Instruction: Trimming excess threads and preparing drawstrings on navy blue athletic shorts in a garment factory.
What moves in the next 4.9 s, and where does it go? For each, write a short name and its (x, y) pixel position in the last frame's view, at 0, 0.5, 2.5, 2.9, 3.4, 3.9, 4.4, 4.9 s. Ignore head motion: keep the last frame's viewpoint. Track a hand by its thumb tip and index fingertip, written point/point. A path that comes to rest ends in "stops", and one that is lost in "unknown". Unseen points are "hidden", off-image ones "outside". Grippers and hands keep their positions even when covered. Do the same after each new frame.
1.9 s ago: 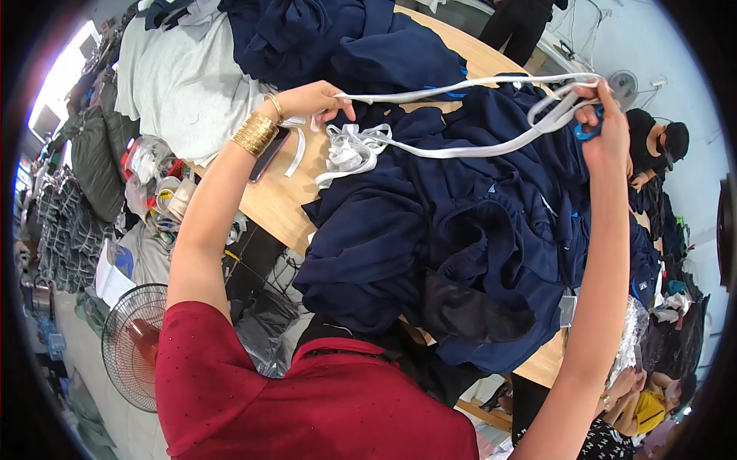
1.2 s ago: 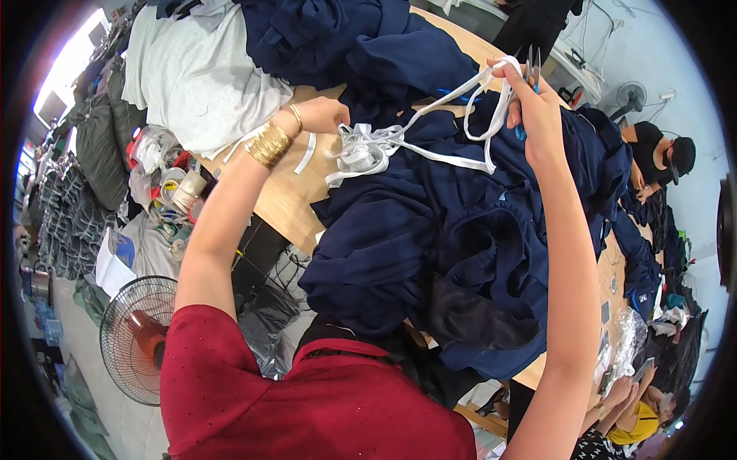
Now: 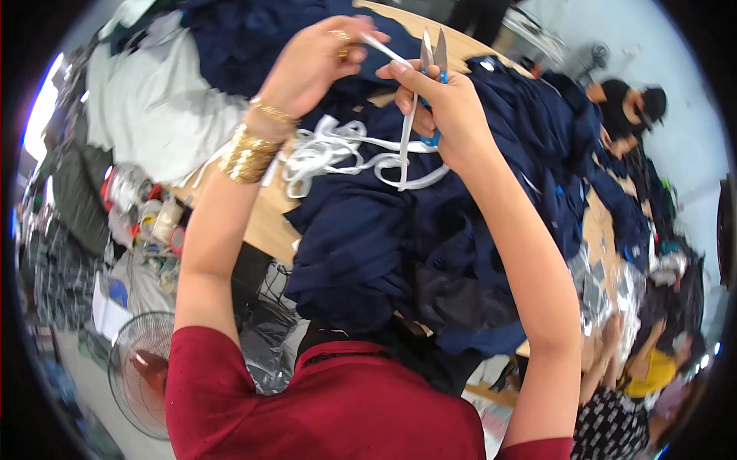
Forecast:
blue-handled thread snips: (433, 78) (571, 314) (543, 333) stops
short white drawstring piece: (397, 63) (456, 260) (507, 317) (519, 302) (525, 254) (512, 261) (498, 267) (492, 284)
navy shorts with black lining: (463, 282) (463, 282) (487, 312) (478, 304) (468, 295) (473, 294) (488, 304) (481, 311)
left hand: (357, 25)/(377, 33) (428, 205)/(420, 216) (489, 337)/(526, 289) (481, 313)/(501, 288) (476, 321)/(496, 300) (474, 312)/(514, 268) (491, 318)/(531, 268) (477, 309)/(481, 298)
right hand: (398, 69)/(384, 78) (555, 309)/(565, 303) (497, 315)/(506, 313) (506, 304)/(513, 303) (524, 275)/(524, 266) (490, 284)/(491, 278) (496, 295)/(498, 293) (470, 333)/(474, 332)

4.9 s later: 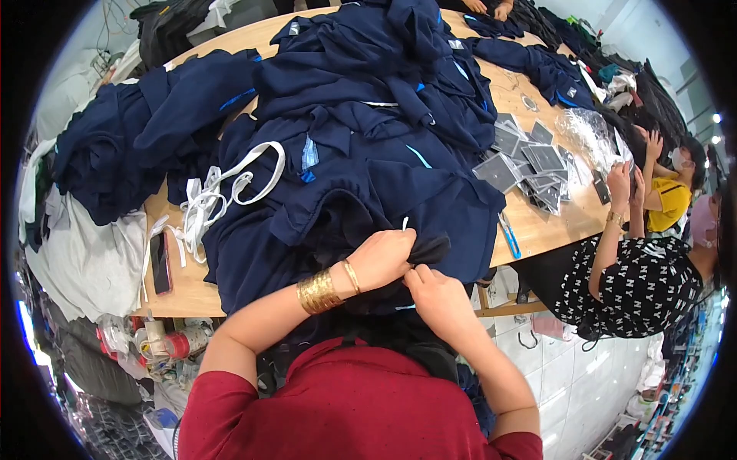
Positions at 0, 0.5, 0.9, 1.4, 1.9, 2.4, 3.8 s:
short white drawstring piece: (405, 224) (415, 267) (409, 274) (401, 264) (395, 260) (368, 238) (403, 265)
navy shorts with black lining: (415, 255) (400, 286) (377, 286) (377, 281) (382, 292) (381, 289) (387, 291)
left hand: (408, 257)/(405, 244) (410, 262)/(408, 249) (402, 278)/(381, 268) (402, 241)/(394, 243) (389, 270)/(392, 270) (382, 263)/(386, 269) (393, 266)/(394, 266)
right hand: (412, 285)/(415, 282) (420, 257)/(425, 254) (412, 262)/(417, 261) (403, 251)/(410, 251) (394, 243)/(398, 252) (396, 263)/(394, 255) (413, 267)/(414, 272)

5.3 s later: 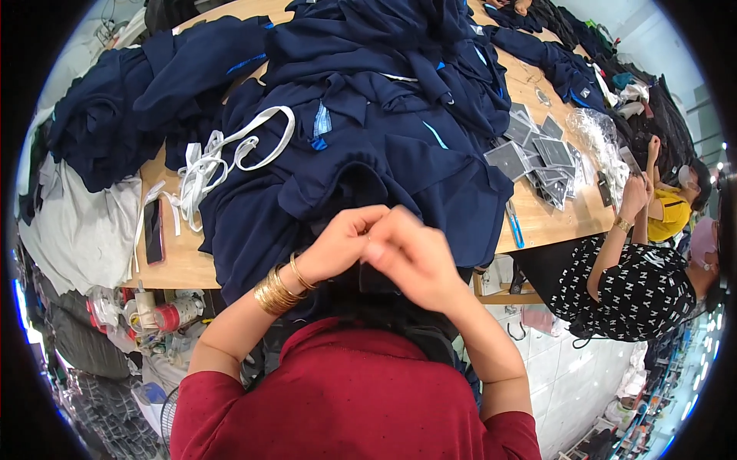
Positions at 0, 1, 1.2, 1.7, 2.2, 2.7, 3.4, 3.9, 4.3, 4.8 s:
short white drawstring piece: hidden (365, 223) (364, 226) (387, 225) (394, 217) (404, 233) (383, 233) (421, 272) (406, 273) (397, 270)
navy shorts with black lining: (382, 276) (368, 262) (370, 264) (382, 262) (393, 262) (400, 264) (400, 266) (404, 268) (419, 259) (424, 254)
left hand: (390, 234)/(400, 234) (359, 230)/(361, 236) (361, 232)/(360, 238) (379, 227)/(377, 222) (390, 224)/(395, 226) (393, 238)/(387, 237) (404, 252)/(394, 211) (388, 240)/(384, 232) (416, 282)/(419, 239) (418, 276)/(420, 236)
right hand: (370, 246)/(381, 249) (376, 235)/(375, 229) (375, 231)/(377, 224) (396, 227)/(399, 220) (407, 233)/(412, 227) (431, 236)/(440, 232) (398, 215)/(402, 217) (435, 251)/(436, 235) (418, 269)/(438, 230) (430, 278)/(452, 248)

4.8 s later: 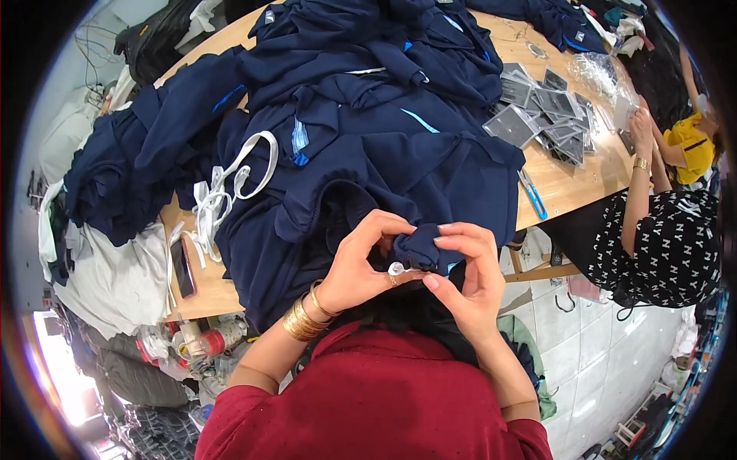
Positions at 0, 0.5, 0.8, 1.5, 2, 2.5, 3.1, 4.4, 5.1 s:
blue-handled thread snips: (532, 194) (532, 194) (532, 194) (557, 201) (443, 262) (437, 262) (468, 233) (444, 223) (452, 230)
short white drawstring piece: (397, 270) (397, 269) (398, 261) (388, 259) (404, 271) (408, 273) (406, 273) (391, 238) (404, 261)
navy shorts with black lining: (419, 251) (417, 246) (415, 247) (396, 250) (403, 255) (406, 254) (413, 254) (385, 245) (396, 248)
left hand: (420, 273)/(412, 231) (414, 267)/(408, 232) (405, 261)/(388, 222) (376, 244)/(372, 214) (386, 256)/(395, 235) (393, 259)/(400, 237) (388, 261)/(395, 238) (378, 215)/(369, 201) (388, 241)/(387, 221)
right hand: (424, 277)/(442, 241) (424, 265)/(431, 244) (534, 188)/(538, 183) (554, 204)/(550, 204) (431, 269)/(442, 252) (427, 270)/(440, 251) (435, 251)/(437, 234) (406, 234)/(413, 234) (405, 255)/(419, 215)

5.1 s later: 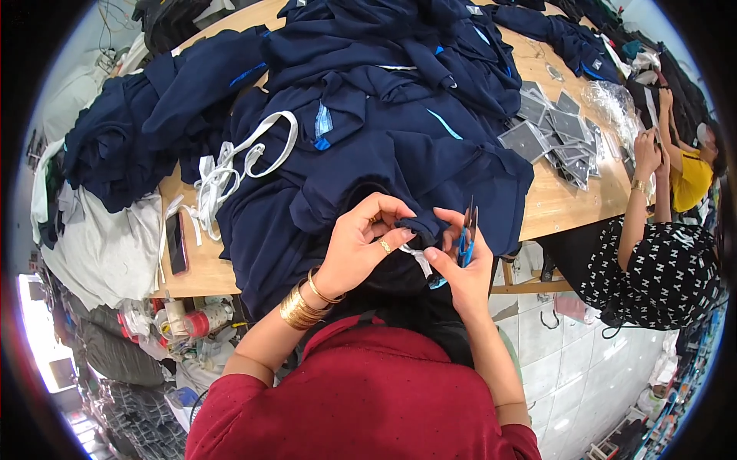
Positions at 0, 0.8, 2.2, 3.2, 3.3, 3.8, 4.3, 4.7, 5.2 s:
blue-handled thread snips: (468, 233) hidden (512, 268) (647, 158) (661, 161) (613, 10) (466, 243) (455, 244) (469, 243)
short white drawstring piece: (418, 258) outside hidden hidden hidden hidden hidden hidden hidden
navy shorts with black lining: (415, 244) (541, 390) hidden hidden hidden hidden hidden hidden hidden
navy shorts with light blue stripe: (461, 164) (461, 164) (437, 167) (399, 136) (395, 110) (381, 149) (369, 156) (359, 167) (352, 169)
left hand: (408, 236)/(410, 216) (459, 229)/(464, 229) (342, 191)/(347, 186) (291, 108)/(294, 86) (258, 67)/(270, 39) (205, 18)/outside (320, 226)/(322, 215) (299, 232)/(298, 216) (288, 242)/(285, 231)

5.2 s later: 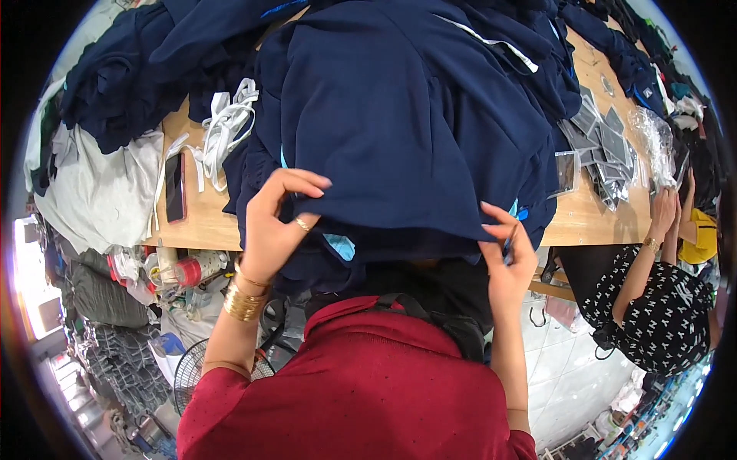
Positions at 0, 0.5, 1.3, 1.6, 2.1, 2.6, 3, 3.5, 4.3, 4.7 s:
blue-handled thread snips: (509, 244) (540, 211) (413, 250) (392, 265) (458, 283) (459, 295) (457, 265) (457, 258) stops
left hand: (307, 207)/(307, 194) (296, 137)/(301, 141) (326, 176)/(325, 152) (374, 236)/(354, 248) (363, 192)/(386, 189) (386, 216)/(396, 206) (412, 247)/(405, 218) (413, 252)/(405, 221) stops
right hand: (489, 239)/(498, 228) (515, 200)/(513, 203) (395, 254)/(396, 225) (392, 256)/(387, 236) (444, 252)/(450, 249) (448, 256)/(451, 241) (422, 282)/(449, 238) (436, 264)/(457, 244) (434, 265)/(449, 248) (431, 265)/(451, 249)

